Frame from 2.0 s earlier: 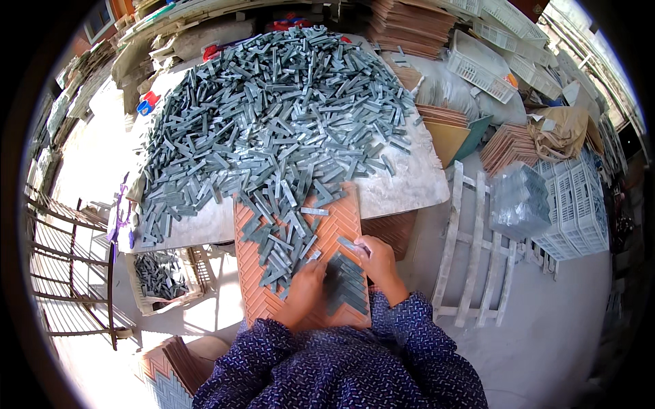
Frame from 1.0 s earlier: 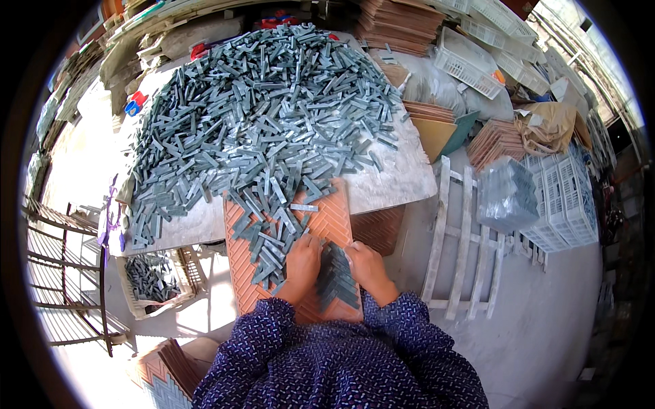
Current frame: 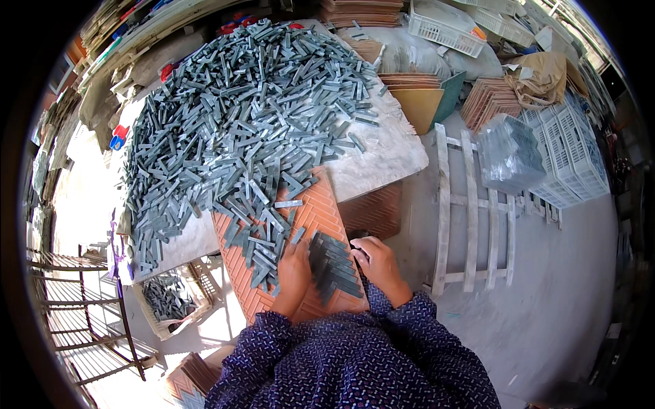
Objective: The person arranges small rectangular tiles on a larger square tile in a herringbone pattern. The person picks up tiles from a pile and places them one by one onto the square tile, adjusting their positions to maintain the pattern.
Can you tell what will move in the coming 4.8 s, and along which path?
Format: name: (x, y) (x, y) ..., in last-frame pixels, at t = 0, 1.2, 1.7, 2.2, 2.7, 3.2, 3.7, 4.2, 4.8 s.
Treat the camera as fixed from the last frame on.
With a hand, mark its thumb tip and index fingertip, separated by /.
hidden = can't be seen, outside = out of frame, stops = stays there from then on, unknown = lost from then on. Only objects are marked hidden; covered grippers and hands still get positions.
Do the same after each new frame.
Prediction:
small grey-green tile: (298, 236) (316, 241) (316, 239) (316, 239) hidden hidden hidden hidden hidden
left hand: (306, 252)/(308, 241) (309, 249)/(309, 240) (272, 264)/(274, 259) (277, 272)/(276, 269) (280, 280)/(278, 277) (299, 222)/(286, 212) (289, 229)/(280, 221) (302, 245)/(299, 239) (302, 244)/(302, 236)
right hand: (355, 252)/(355, 242) (333, 243)/(329, 237) (336, 230)/(336, 229) (327, 228)/(328, 222) (307, 219)/(299, 209) (340, 230)/(341, 220) (332, 225)/(337, 215) (357, 252)/(360, 245) (365, 253)/(368, 246)

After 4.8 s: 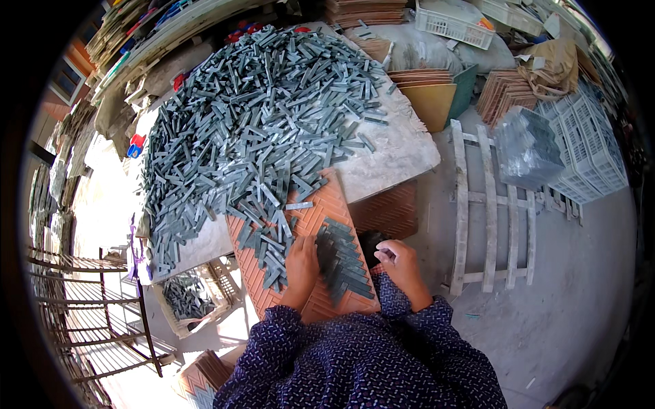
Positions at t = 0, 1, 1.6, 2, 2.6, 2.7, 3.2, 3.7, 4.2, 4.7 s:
small light grey tile: (299, 206) (301, 204) (343, 221) (342, 221) hidden hidden hidden hidden hidden hidden
left hand: (315, 245)/(314, 238) (298, 233)/(299, 226) (316, 235)/(310, 222) (314, 240)/(309, 229) (312, 237)/(314, 228) (314, 235)/(314, 226) (315, 248)/(314, 226) (318, 237)/(314, 231) (323, 234)/(316, 232) (335, 251)/(326, 229)
right hand: (377, 254)/(380, 246) (316, 205)/(315, 200) (354, 225)/(353, 217) (353, 225)/(349, 215) (346, 216)/(343, 211) (343, 214)/(340, 209) (348, 218)/(341, 212) (342, 213)/(340, 208) (343, 202)/(337, 193) (344, 200)/(341, 192)

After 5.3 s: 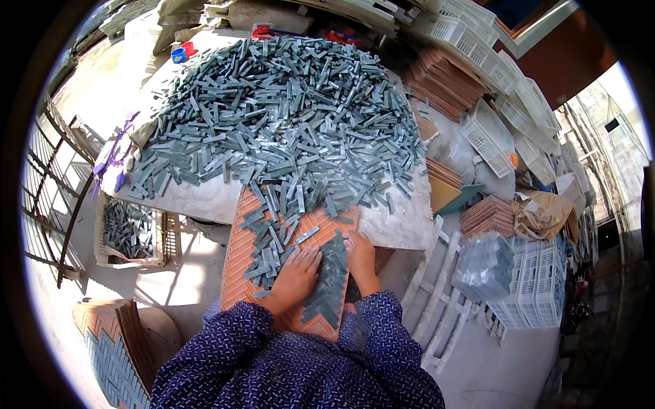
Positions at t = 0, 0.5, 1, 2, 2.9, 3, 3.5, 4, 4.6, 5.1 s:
small grey-green tile: (331, 208) (331, 208) (331, 208) (327, 239) (326, 239) (326, 239) hidden hidden hidden hidden
small grey-green tile: hidden hidden hidden (326, 211) (330, 221) (329, 228) (321, 232) (320, 232) (319, 235) hidden
left hand: (315, 276)/(319, 253) (314, 273)/(317, 253) (316, 275)/(319, 253) (307, 261)/(313, 244) (306, 260)/(311, 242) (306, 259)/(312, 241) (305, 257)/(312, 240) (307, 255)/(311, 241) (306, 255)/(311, 242) (306, 259)/(311, 249)
right hand: (345, 241)/(346, 234) (343, 225)/(345, 214) (349, 241)/(350, 231) (336, 241)/(333, 229) (341, 220)/(333, 209) (341, 226)/(335, 215) (333, 231)/(328, 223) (335, 230)/(331, 225) (329, 234)/(327, 229) (312, 235)/(315, 225)

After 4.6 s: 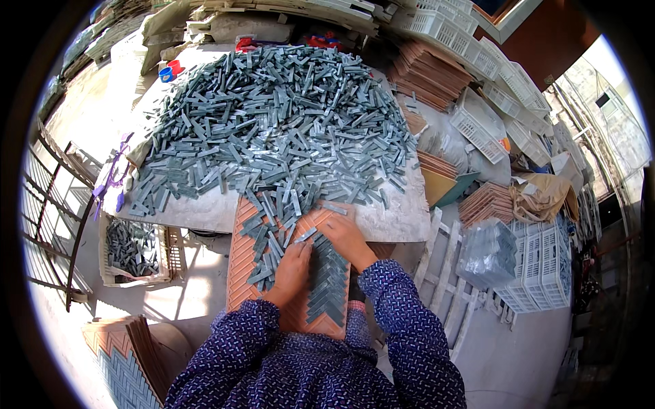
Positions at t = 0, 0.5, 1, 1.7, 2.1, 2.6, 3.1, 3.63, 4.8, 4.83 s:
small light grey tile: (305, 235) (304, 238) (321, 224) hidden hidden hidden hidden hidden hidden hidden
small grey-green tile: (335, 209) (335, 209) (326, 213) (313, 219) (326, 220) hidden hidden hidden hidden hidden
left hand: (307, 257)/(310, 244) (307, 261)/(311, 251) (309, 264)/(313, 252) (307, 263)/(312, 251) (309, 263)/(312, 253) (308, 263)/(313, 252) (307, 261)/(311, 251) (303, 228)/(304, 223) (303, 224)/(313, 215) (302, 226)/(312, 217)
right hand: (327, 235)/(325, 230) (310, 237)/(312, 227) (328, 224)/(324, 217) (324, 218)/(318, 213) (334, 221)/(325, 214) (324, 226)/(318, 223) (326, 225)/(326, 215) (349, 277)/(352, 270) (353, 290)/(355, 286) (353, 291)/(355, 286)

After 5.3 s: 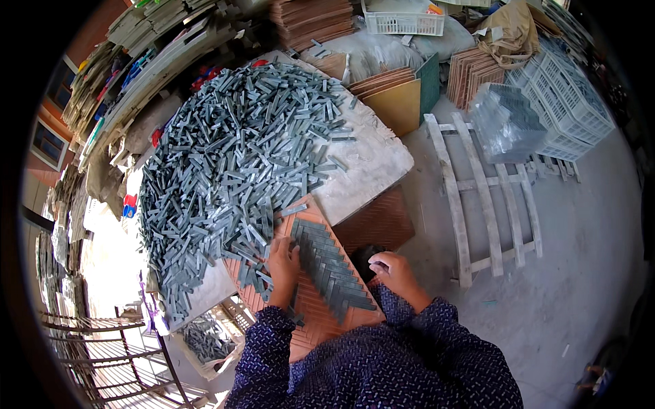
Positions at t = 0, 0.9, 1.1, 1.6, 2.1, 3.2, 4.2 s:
small grey-green tile: hidden hidden hidden (292, 321) (292, 321) (319, 319) (330, 323)
left hand: (294, 246)/(291, 240) (296, 244)/(290, 241) (299, 255)/(295, 253) (274, 278)/(273, 275) (314, 326)/(297, 308) (284, 338)/(269, 326) (300, 334)/(294, 324)
right hand: (372, 267)/(373, 262) (377, 268)/(377, 262) (379, 266)/(378, 261) (367, 276)/(366, 270) (303, 292)/(294, 278) (333, 322)/(322, 310) (324, 294)/(316, 284)

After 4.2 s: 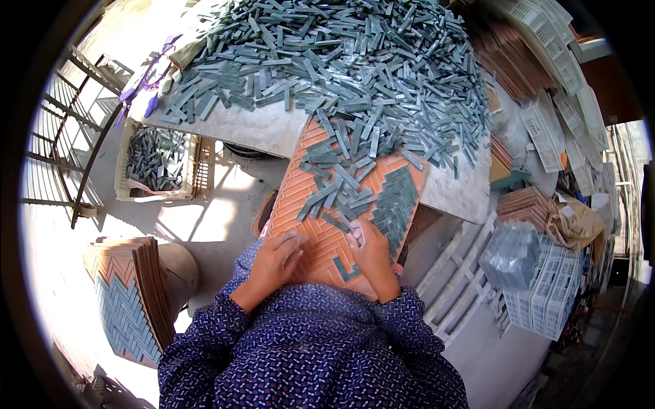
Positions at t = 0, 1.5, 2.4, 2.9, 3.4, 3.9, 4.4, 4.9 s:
small grey-green tile: (336, 222) (336, 222) (338, 251) (345, 264) stops
small grey-green tile: hidden (344, 210) (344, 210) (344, 210) (342, 223) (323, 252) stops
small grey-green tile: hidden (357, 210) (357, 210) (357, 210) (357, 210) (357, 210) (350, 206) (344, 241)
left hand: (299, 253)/(304, 240) (314, 265)/(311, 256) (296, 245)/(295, 242) (305, 259)/(307, 255) (300, 249)/(300, 244) (307, 260)/(310, 251) (310, 258)/(315, 251) (306, 252)/(310, 245)
right hand: (347, 237)/(354, 223) (343, 244)/(347, 235) (339, 259)/(339, 244) (344, 256)/(342, 244) (346, 235)/(350, 222) (336, 248)/(333, 237) (350, 220)/(347, 211) (341, 242)/(342, 234)

